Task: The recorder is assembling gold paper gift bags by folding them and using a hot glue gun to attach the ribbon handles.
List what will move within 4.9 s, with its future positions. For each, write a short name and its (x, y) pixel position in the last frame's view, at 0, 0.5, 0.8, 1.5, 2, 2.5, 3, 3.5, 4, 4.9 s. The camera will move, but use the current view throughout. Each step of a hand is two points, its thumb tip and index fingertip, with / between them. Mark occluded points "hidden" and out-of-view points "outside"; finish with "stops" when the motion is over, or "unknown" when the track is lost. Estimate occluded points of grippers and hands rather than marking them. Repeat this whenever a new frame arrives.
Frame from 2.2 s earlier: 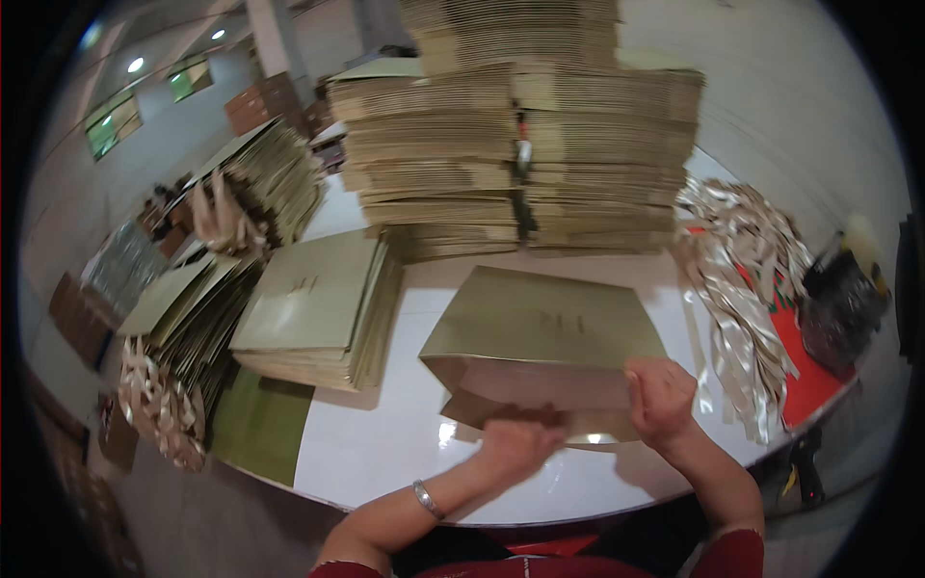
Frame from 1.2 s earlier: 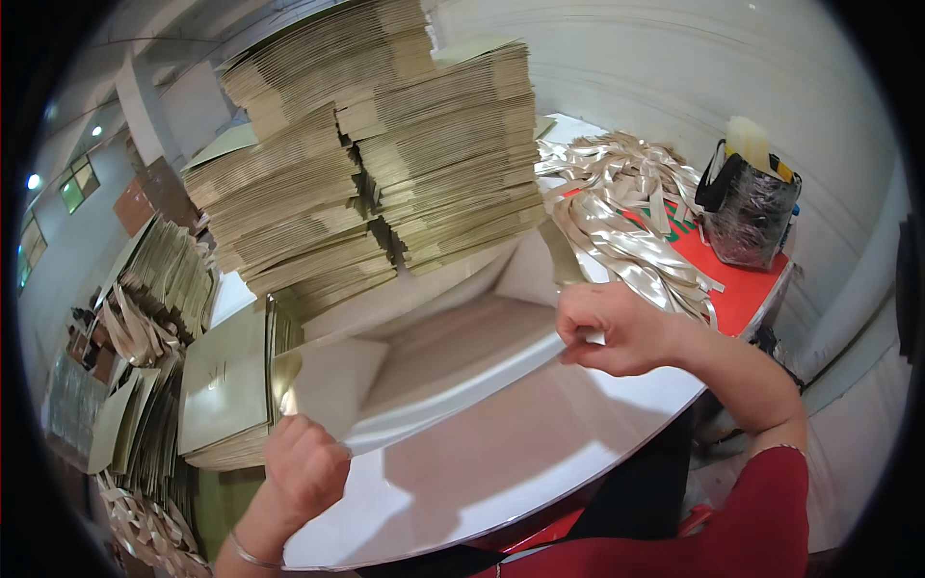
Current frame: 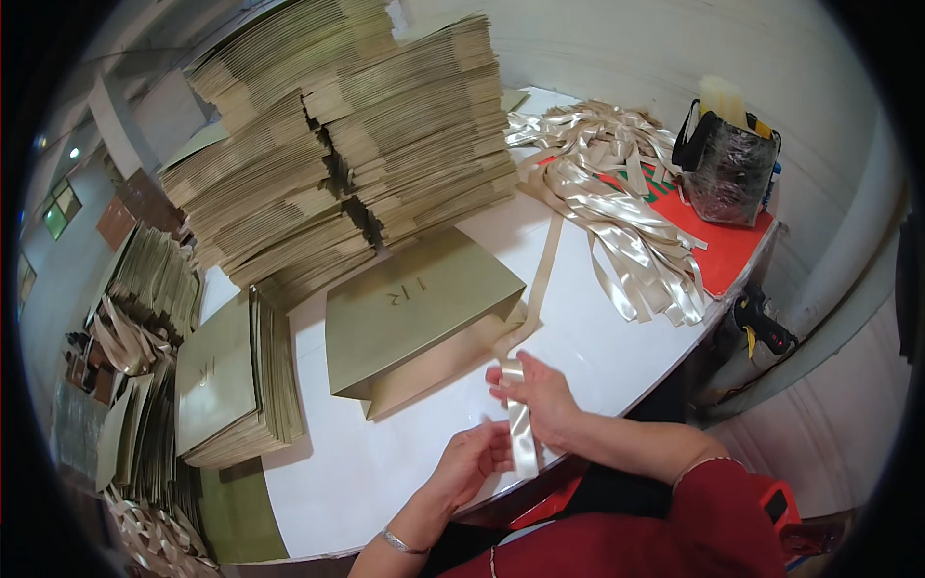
gold paper gift bag: (422, 318) (422, 318) (422, 318) (436, 313) (437, 304) (448, 311) (420, 319) (400, 330) (423, 320) (413, 335)
champagne satin ribbon: (520, 347) (462, 408) (461, 388) (540, 429) (555, 446) (570, 459) (530, 427) (485, 457) (440, 498) (461, 511)
left hand: (493, 424)/(518, 426) (369, 501)/(375, 505) (280, 492)/(291, 482) (477, 349)/(473, 345) (474, 326)/(469, 326) (487, 343)/(480, 349) (461, 355)/(458, 334) (498, 453)/(462, 392) (391, 408)/(398, 406) (411, 415)/(427, 429)
right hand: (500, 384)/(515, 355) (557, 287)/(546, 289) (570, 302)/(564, 305) (505, 348)/(505, 359) (492, 333)/(498, 340) (494, 348)/(497, 360) (512, 375)/(519, 351) (478, 433)/(475, 436) (420, 387)/(418, 380) (421, 404)/(411, 403)

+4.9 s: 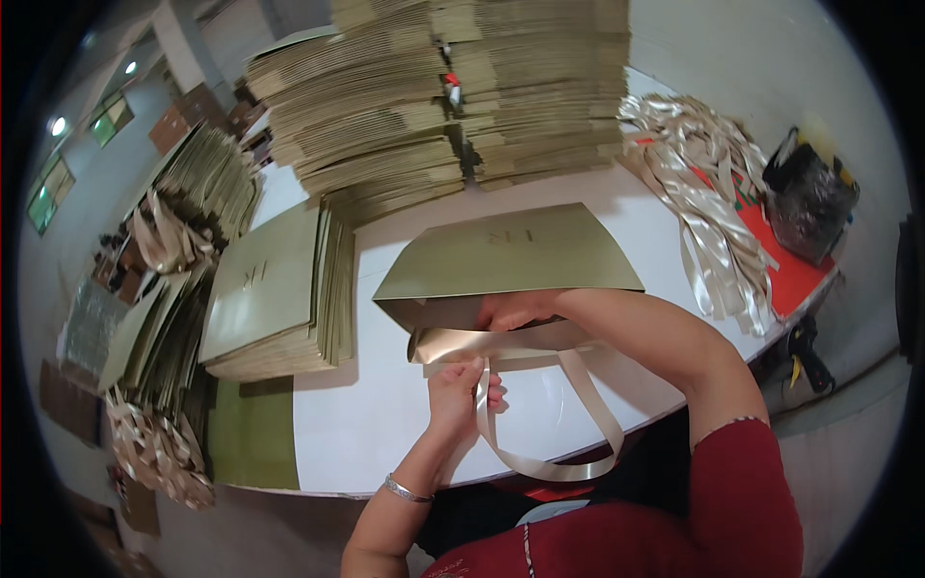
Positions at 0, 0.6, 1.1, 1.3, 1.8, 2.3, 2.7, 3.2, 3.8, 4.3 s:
gold paper gift bag: (506, 275) (522, 270) (525, 278) (530, 275) (520, 259) stops
champagne satin ribbon: (556, 471) (577, 472) stops
black and yellow hot glue gun: (807, 354) (807, 354) (807, 354) (807, 354) (807, 354) (807, 354) (807, 354) (796, 366) (655, 350) (658, 346)
left hand: (480, 358)/(492, 376) (452, 367)/(453, 335) (446, 400)/(478, 380) (447, 401)/(478, 382) (483, 354)/(490, 348) (484, 349)/(485, 346) (486, 355)/(492, 346) (532, 368)/(543, 344) (573, 372)/(568, 333) (557, 374)/(552, 348)
right hand: (492, 349)/(477, 346) (491, 352)/(477, 346) (628, 340)/(610, 321) (641, 331)/(635, 324) (636, 354)/(614, 352) (600, 360)/(603, 356) (632, 366)/(624, 355) (787, 374)/(782, 376) (640, 406)/(637, 385) (646, 404)/(642, 381)

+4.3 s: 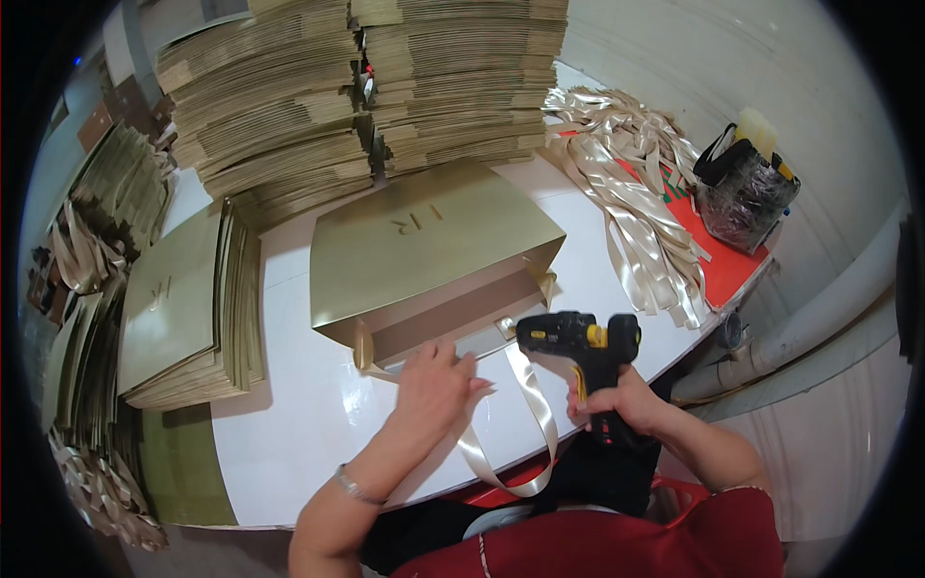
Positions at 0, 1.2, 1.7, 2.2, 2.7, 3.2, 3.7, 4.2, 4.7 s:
black and yellow hot glue gun: (590, 350) (527, 371) (524, 363) (592, 358) (559, 368) (518, 317) (526, 324) (533, 330) (567, 366)
bunch of translucent glue sticks: hidden hidden hidden hidden hidden hidden (758, 134) (763, 126) (697, 257)
left hand: (482, 383)/(473, 356) (418, 401)/(422, 396) (416, 401)/(420, 398) (425, 401)/(425, 386) (587, 433)/(576, 421) (580, 426)/(574, 386) (577, 388)/(567, 352) (582, 425)/(570, 386) (587, 422)/(581, 385)
right hand: (582, 409)/(574, 385) (549, 426)/(544, 415) (550, 421)/(538, 402) (589, 436)/(557, 378) (670, 234)/(681, 217) (711, 163)/(723, 153) (751, 132)/(764, 139) (760, 123)/(771, 118) (679, 324)/(683, 299)

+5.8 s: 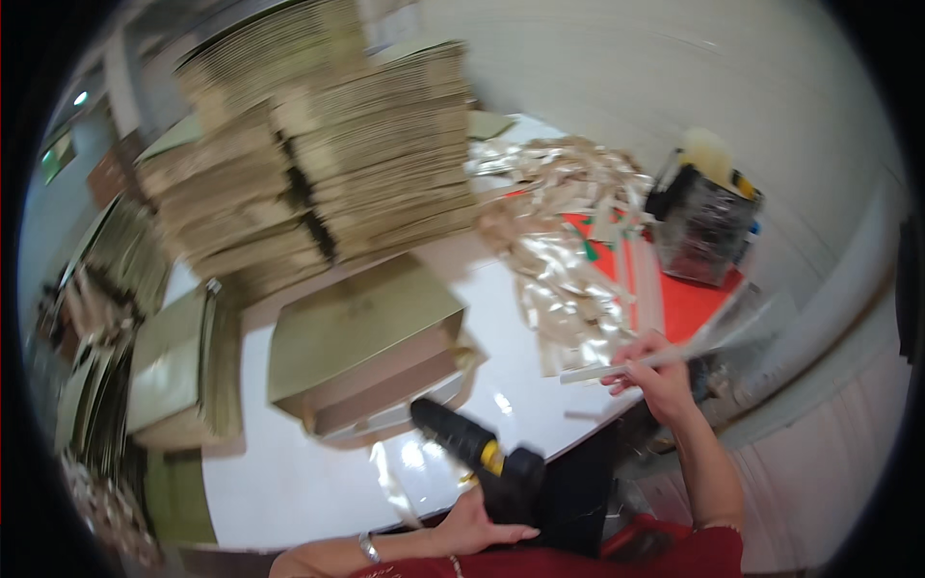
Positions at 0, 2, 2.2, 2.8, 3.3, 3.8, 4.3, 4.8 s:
black and yellow hot glue gun: (484, 455) (408, 413) (475, 397) (681, 395) (690, 364) (699, 386) stops
single translucent glue stick: (658, 357) (602, 372) (666, 405) (752, 477) (734, 318) (753, 316) stops
left hand: (530, 531)/(526, 501) (354, 459)/(353, 452) (355, 461)/(350, 454) (334, 448)/(329, 442) (335, 423)/(331, 426) (365, 415)/(345, 392) (391, 436)/(379, 421) (376, 459)/(350, 430)
right hand: (627, 363)/(633, 357) (430, 464)/(430, 444) (491, 447)/(493, 429) (654, 423)/(668, 406) (661, 382)/(670, 383) (428, 397)/(430, 361) (414, 429)/(415, 397) (458, 436)/(462, 417)

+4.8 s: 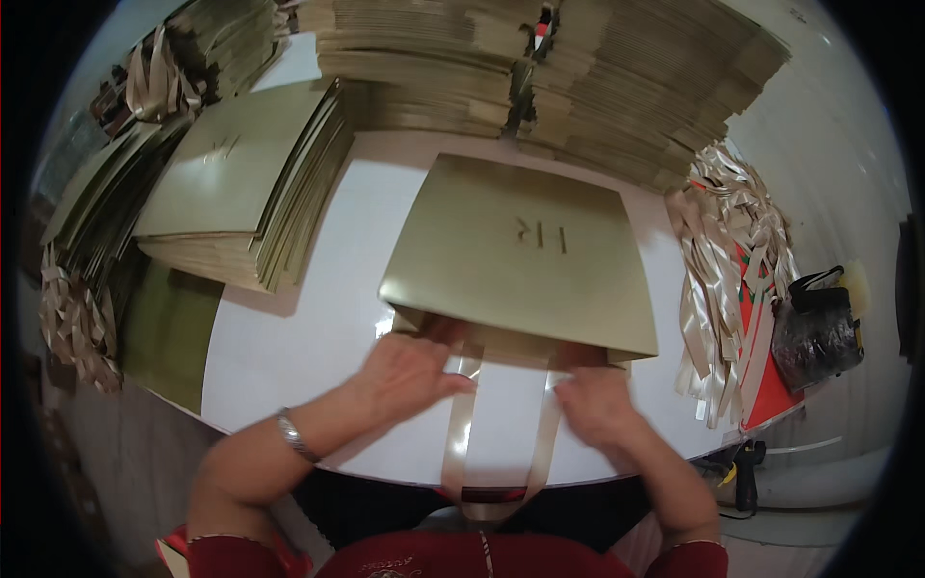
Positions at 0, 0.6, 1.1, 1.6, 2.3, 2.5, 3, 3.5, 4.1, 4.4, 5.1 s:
gold paper gift bag: (520, 263) (537, 257) (678, 209) (516, 362) (530, 248) (505, 265) (517, 253) (525, 255) stops
champagne satin ribbon: (491, 510) (495, 514) (691, 464) (422, 460) (519, 507) (473, 463) (500, 184) (508, 172) stops
champagne satin ribbon: hidden hidden hidden hidden hidden hidden (688, 310) (645, 347) (489, 393) (546, 392) (609, 399)
left hand: (470, 389)/(445, 334) (451, 379)/(433, 326) (516, 520)/(514, 507) (347, 440)/(371, 427) (354, 385)/(359, 395) (402, 381)/(429, 378) (466, 250)/(500, 225) (558, 429)/(554, 436) (224, 358)/(239, 360) (386, 375)/(374, 371) (425, 415)/(427, 393)
right hand: (562, 401)/(568, 379) (606, 366)/(599, 348) (489, 351)/(527, 271) (593, 456)/(595, 423) (609, 405)/(605, 399) (579, 383)/(570, 370) (674, 307)/(681, 307) (610, 374)/(593, 365) (664, 342)/(652, 333) (652, 362)/(639, 359) (746, 377)/(744, 363)

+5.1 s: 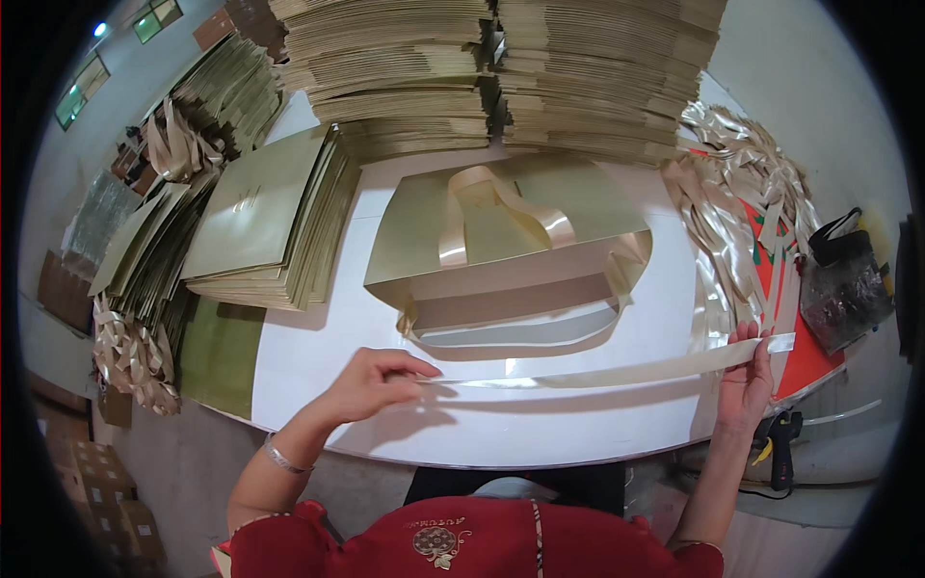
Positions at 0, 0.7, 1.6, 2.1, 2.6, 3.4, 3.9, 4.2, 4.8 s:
gold paper gift bag: (506, 253) (506, 253) (512, 246) (547, 239) (563, 244) (521, 235) (492, 266) (512, 247) (498, 243)
champagne satin ribbon: (477, 178) (477, 178) (477, 178) (486, 188) (505, 195) (497, 176) (491, 198) (513, 186) (528, 183)
champagne satin ribbon: (607, 377) (477, 393) (523, 441) (523, 402) (516, 405) (527, 382) (498, 435) (476, 415) (448, 455)
left hand: (430, 402)/(433, 384) (311, 361)/(313, 339) (530, 319)/(534, 318) (562, 269)/(553, 273) (578, 281)/(571, 290) (523, 292)/(539, 281) (460, 406)/(472, 407) (393, 372)/(407, 375) (438, 302)/(443, 318)
right hand: (766, 341)/(762, 326) (692, 358)/(686, 348) (584, 356)/(578, 362) (584, 296)/(585, 301) (587, 300)/(580, 315) (580, 315)/(579, 303) (489, 376)/(486, 335) (458, 323)/(452, 307) (453, 274)/(461, 272)

